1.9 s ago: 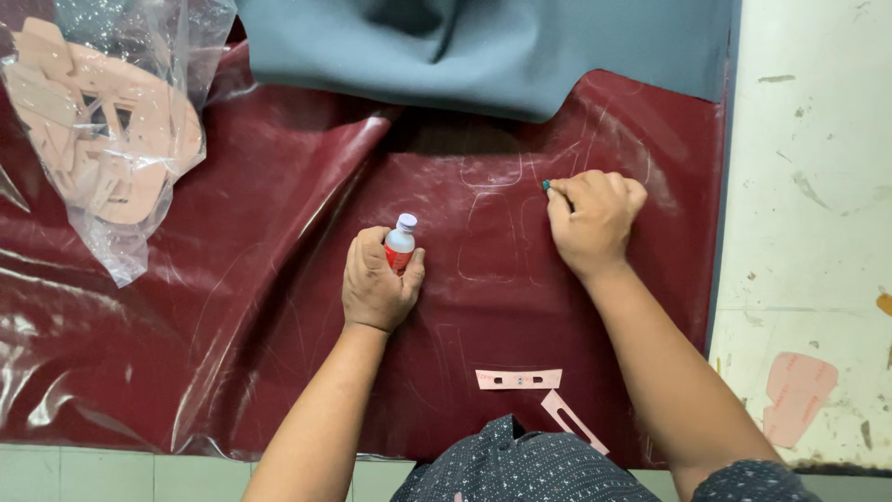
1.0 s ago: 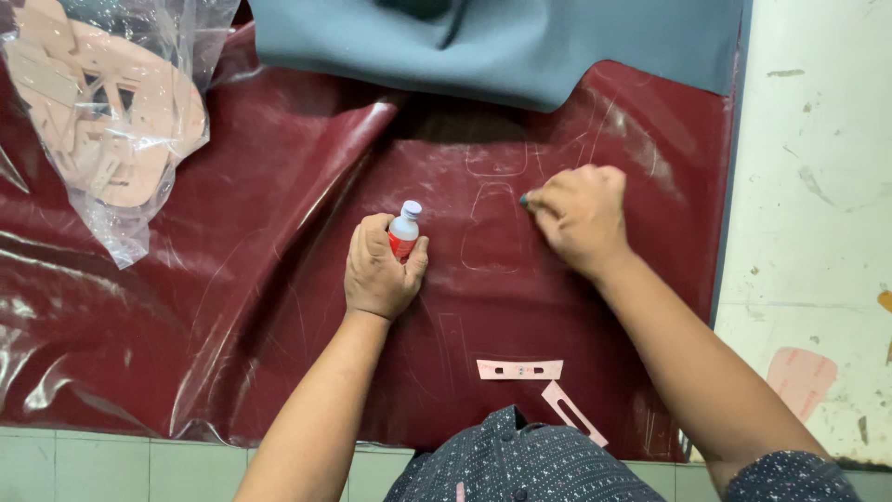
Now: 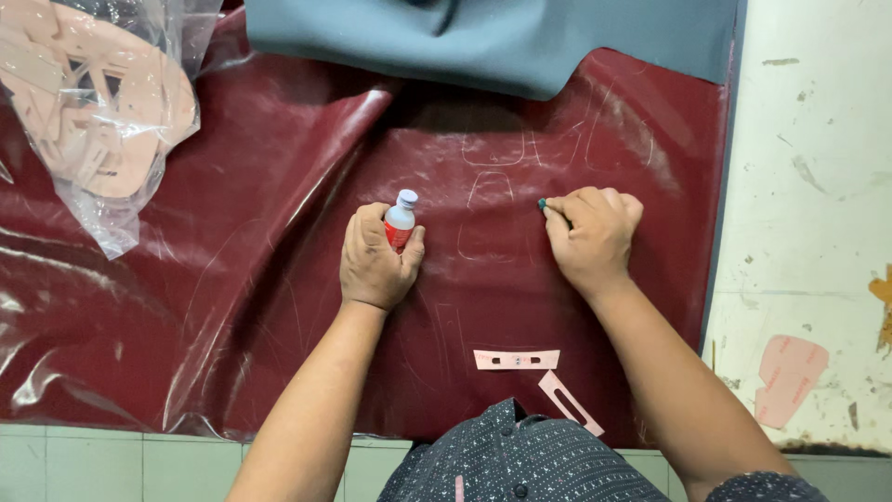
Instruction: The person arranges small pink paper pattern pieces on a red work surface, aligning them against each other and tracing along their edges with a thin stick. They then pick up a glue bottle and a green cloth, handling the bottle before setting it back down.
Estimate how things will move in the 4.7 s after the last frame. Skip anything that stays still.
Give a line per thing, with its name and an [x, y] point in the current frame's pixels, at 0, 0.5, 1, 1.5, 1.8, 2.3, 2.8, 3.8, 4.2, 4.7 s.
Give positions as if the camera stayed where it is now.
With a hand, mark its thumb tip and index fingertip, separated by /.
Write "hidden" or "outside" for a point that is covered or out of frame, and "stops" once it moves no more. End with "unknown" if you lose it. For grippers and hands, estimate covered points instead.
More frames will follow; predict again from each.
small white bottle with red label: [400, 222] [401, 220] [398, 219] [404, 222] [412, 223] [413, 223] [406, 225] [455, 271] [460, 275] [398, 239]
small green cloth: [542, 205] [530, 236] [515, 270] [599, 245] [559, 264] [592, 239] [580, 236] [490, 300] [483, 301] [498, 172]
left hand: [420, 230]/[388, 209] [420, 229]/[388, 207] [420, 228]/[387, 208] [424, 232]/[392, 209] [432, 232]/[401, 209] [432, 236]/[401, 208] [425, 238]/[398, 210] [442, 284]/[462, 260] [444, 278]/[461, 261] [411, 255]/[384, 228]
right hand: [537, 226]/[537, 231] [529, 248]/[529, 247] [530, 267]/[531, 265] [600, 253]/[603, 250] [557, 273]/[559, 269] [577, 257]/[580, 257] [580, 249]/[584, 245] [498, 288]/[490, 273] [492, 289]/[482, 275] [496, 180]/[498, 176]

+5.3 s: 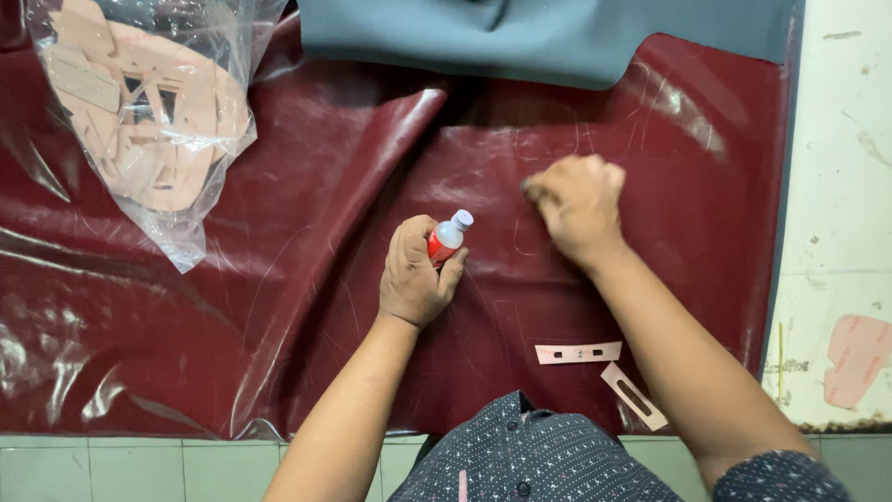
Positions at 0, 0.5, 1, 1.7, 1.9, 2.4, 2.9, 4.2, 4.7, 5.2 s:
small green cloth: [530, 192] [526, 202] [508, 249] [538, 237] [497, 266] [567, 251] [560, 257] [556, 168] [522, 287] [549, 198]
left hand: [463, 252]/[435, 226] [465, 253]/[436, 225] [466, 251]/[437, 226] [467, 250]/[438, 227] [469, 248]/[439, 224] [469, 248]/[439, 224] [469, 249]/[439, 225] [466, 253]/[437, 227] [467, 250]/[439, 227] [462, 233]/[436, 204]
right hand: [536, 195]/[530, 193] [533, 208]/[531, 206] [527, 240]/[520, 236] [529, 253]/[530, 250] [516, 268]/[518, 262] [560, 258]/[561, 254] [572, 258]/[575, 258] [560, 177]/[561, 175] [542, 289]/[537, 284] [616, 266]/[618, 254]

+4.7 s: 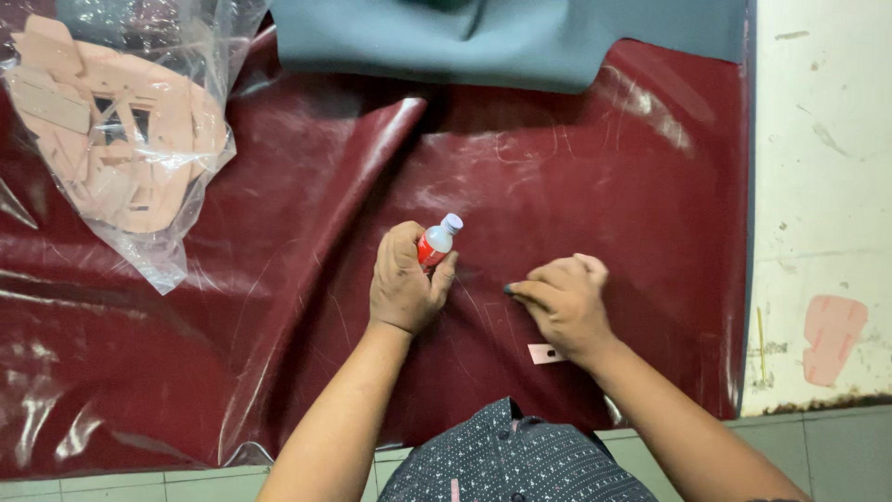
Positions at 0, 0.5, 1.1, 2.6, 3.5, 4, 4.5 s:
small white bottle with red label: [438, 241] [431, 237] [418, 234] stops
small green cloth: [509, 289] [529, 199] stops
thin yellow stick: [761, 344] [761, 344] [761, 344] hidden [815, 333] [777, 363] [745, 389]
left hand: [452, 255]/[422, 234] [446, 239]/[419, 211] [431, 236]/[400, 209] [625, 299]/[628, 274] [621, 371]/[635, 336] [668, 375]/[684, 334] [644, 331]/[644, 284]
right hand: [527, 290]/[522, 285] [597, 263]/[599, 251] [742, 336]/[766, 320] [732, 298]/[736, 261] [766, 324]/[766, 302] [722, 390]/[707, 355] [748, 398]/[724, 377]

